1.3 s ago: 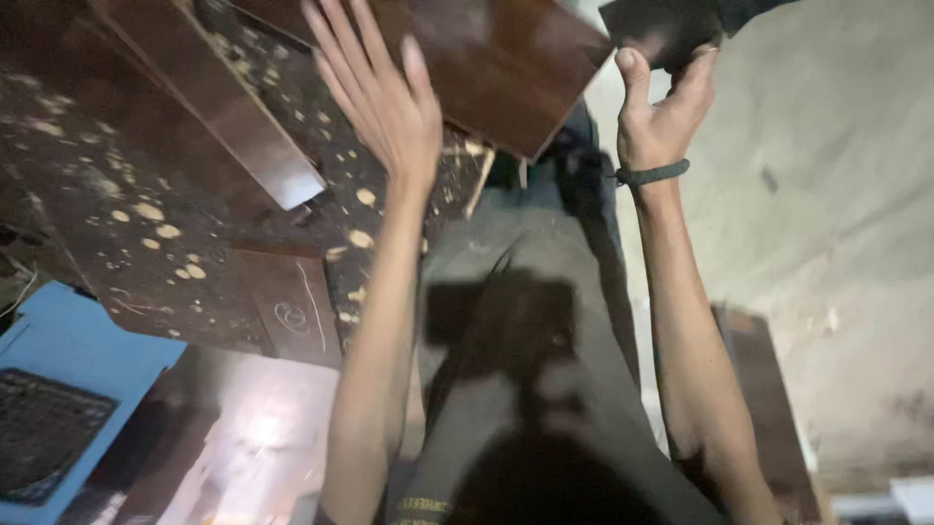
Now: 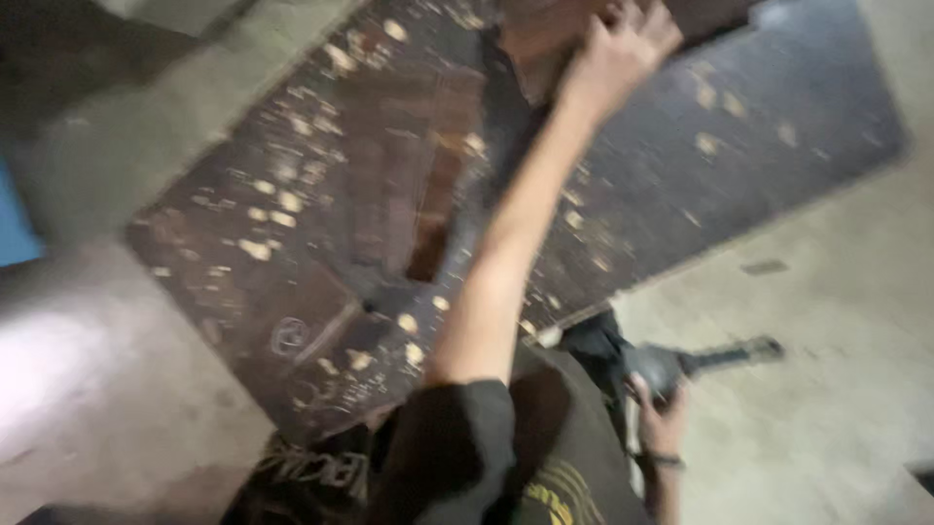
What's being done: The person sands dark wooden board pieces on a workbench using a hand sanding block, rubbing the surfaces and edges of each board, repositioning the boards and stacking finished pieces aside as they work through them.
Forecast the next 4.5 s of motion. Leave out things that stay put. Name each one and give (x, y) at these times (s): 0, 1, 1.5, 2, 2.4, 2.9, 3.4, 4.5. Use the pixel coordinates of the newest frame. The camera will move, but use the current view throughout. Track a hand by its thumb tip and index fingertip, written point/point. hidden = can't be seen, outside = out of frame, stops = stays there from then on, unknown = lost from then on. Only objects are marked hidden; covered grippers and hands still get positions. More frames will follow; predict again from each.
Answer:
black-handled scraper blade: (686, 363) (659, 324) (649, 350) (634, 387) (623, 400) (626, 330) (640, 306) (674, 299)
wide dark wooden board: (606, 29) (548, 81) stops
small dark wooden board with chalk marks: (296, 327) (300, 313) (264, 307) (568, 279) (565, 261) (606, 254) (625, 232) (596, 237)
left hand: (639, 49)/(654, 9) (364, 341)/(305, 278) (309, 347)/(303, 302) (513, 268)/(539, 316) (537, 282)/(580, 290) (633, 270)/(633, 261) (643, 258)/(640, 255) (638, 284)/(645, 271)
right hand: (637, 373)/(660, 358) (705, 314)/(669, 315) (680, 338)/(645, 302) (661, 378)/(642, 342) (670, 395)/(627, 365) (657, 327)/(608, 339) (675, 300)/(620, 311) (695, 274)/(656, 287)

